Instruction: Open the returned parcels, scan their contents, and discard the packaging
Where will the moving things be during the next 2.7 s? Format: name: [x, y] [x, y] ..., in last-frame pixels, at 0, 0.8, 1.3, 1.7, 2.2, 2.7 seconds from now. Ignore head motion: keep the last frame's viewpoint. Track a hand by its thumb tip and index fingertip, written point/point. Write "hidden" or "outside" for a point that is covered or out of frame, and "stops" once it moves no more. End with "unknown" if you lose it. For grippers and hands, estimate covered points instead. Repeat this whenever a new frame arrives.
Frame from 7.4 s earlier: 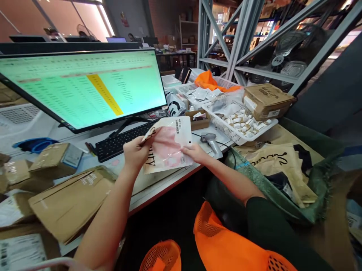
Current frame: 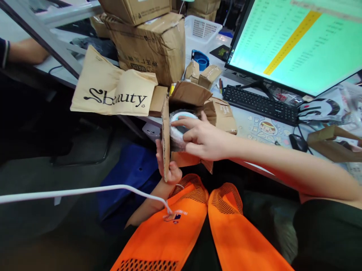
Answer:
small open cardboard box with shipping label: [184, 126] [185, 132] [175, 114] [175, 108] [182, 109] [182, 109]
bubble wrap bag: [182, 128] [193, 66] [248, 126] [262, 141] [263, 141] [275, 132]
left hand: [174, 164]/[160, 149] [169, 149]/[166, 135] [156, 138]/[158, 129] [154, 127]/[147, 116] [239, 154]/[237, 147] [276, 121]/[269, 129]

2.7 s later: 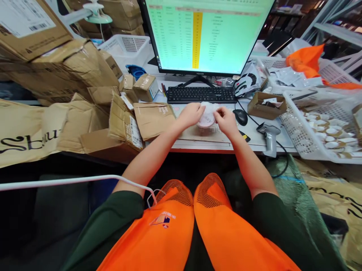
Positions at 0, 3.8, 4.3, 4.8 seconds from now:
small open cardboard box with shipping label: [107, 126] outside hidden hidden
bubble wrap bag: [207, 116] hidden [333, 213] [333, 213]
left hand: [202, 106]/[200, 115] [202, 157]/[208, 132] [235, 172]/[251, 162] unknown
right hand: [214, 113]/[216, 115] [275, 188]/[344, 161] unknown

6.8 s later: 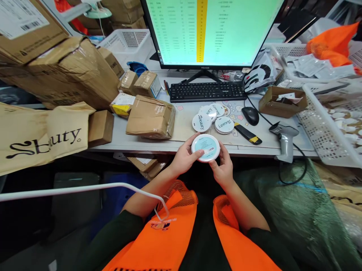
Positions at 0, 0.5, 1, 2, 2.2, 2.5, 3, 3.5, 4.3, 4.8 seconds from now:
round white tin with blue label: [205, 148] [205, 152] [189, 149] [189, 138] stops
round white tin with blue label: [201, 122] [201, 122] [201, 122] [192, 116] [196, 124] [201, 133] [189, 118] [179, 119] stops
round white tin with blue label: [224, 125] [224, 125] [224, 125] [227, 126] [238, 135] [235, 141] [228, 142] [227, 132] stops
round white tin with blue label: [208, 114] [208, 114] [208, 114] [208, 114] [208, 114] [208, 114] [208, 114] [210, 112] [194, 114] [190, 113]
left hand: [205, 149]/[202, 133] [201, 143]/[202, 139] [181, 137]/[199, 136] [190, 107]/[200, 109] [187, 112]/[202, 116] [200, 127]/[202, 126] [188, 114]/[188, 106] [213, 120]/[210, 103] [194, 112]/[190, 105] [192, 109]/[190, 101]
right hand: [208, 160]/[217, 142] [203, 165]/[211, 146] [235, 158]/[236, 147] [219, 130]/[226, 118] [253, 131]/[234, 122] [247, 138]/[228, 131] [230, 139]/[232, 136] [227, 131]/[231, 124] [228, 135]/[231, 124] [228, 135]/[230, 124]

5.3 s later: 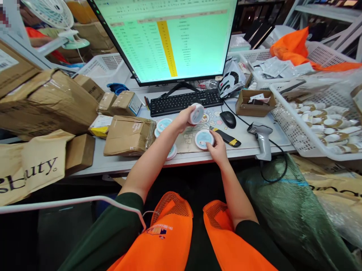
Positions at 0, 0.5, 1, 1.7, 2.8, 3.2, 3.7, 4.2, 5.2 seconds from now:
round white tin with blue label: [204, 139] [204, 140] [204, 140] [193, 147] [196, 138] stops
round white tin with blue label: [197, 114] [178, 132] [162, 137] [172, 143] [164, 146] [158, 145] [167, 139] [187, 138] [195, 134]
gray barcode scanner: [262, 139] [262, 139] [262, 139] [262, 139] [262, 139] [259, 133] [270, 140] [219, 160] [265, 136]
left hand: [198, 107]/[200, 111] [175, 125]/[176, 126] [158, 133]/[158, 134] [170, 145]/[172, 139] [160, 146]/[162, 144] [158, 149]/[155, 141] [168, 141]/[165, 135] [190, 145]/[181, 133] [197, 144]/[190, 126]
right hand: [208, 143]/[208, 131] [207, 144]/[208, 132] [206, 143]/[210, 131] [198, 152]/[203, 136] [200, 139]/[201, 130] [249, 136]/[257, 129] [258, 143]/[265, 143] [210, 172]/[211, 158] [221, 118]/[221, 116]

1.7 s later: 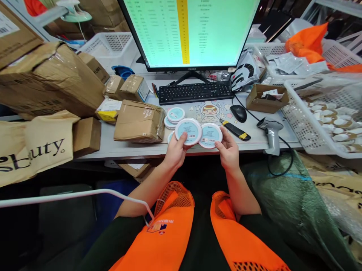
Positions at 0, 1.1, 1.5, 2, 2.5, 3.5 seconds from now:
round white tin with blue label: [188, 131] [178, 134] [172, 132] [181, 127] [201, 128] [205, 125]
gray barcode scanner: [271, 133] [271, 133] [270, 128] [282, 135] [236, 150] [276, 131]
left hand: [188, 132]/[186, 127] [177, 132]/[175, 131] [174, 135]/[169, 128] [185, 128]/[179, 123] [206, 134]/[195, 122] [208, 135]/[201, 116]
right hand: [215, 141]/[218, 127] [211, 130]/[212, 121] [261, 130]/[269, 124] [269, 137]/[275, 137] [225, 161]/[226, 148] [232, 111]/[232, 109]

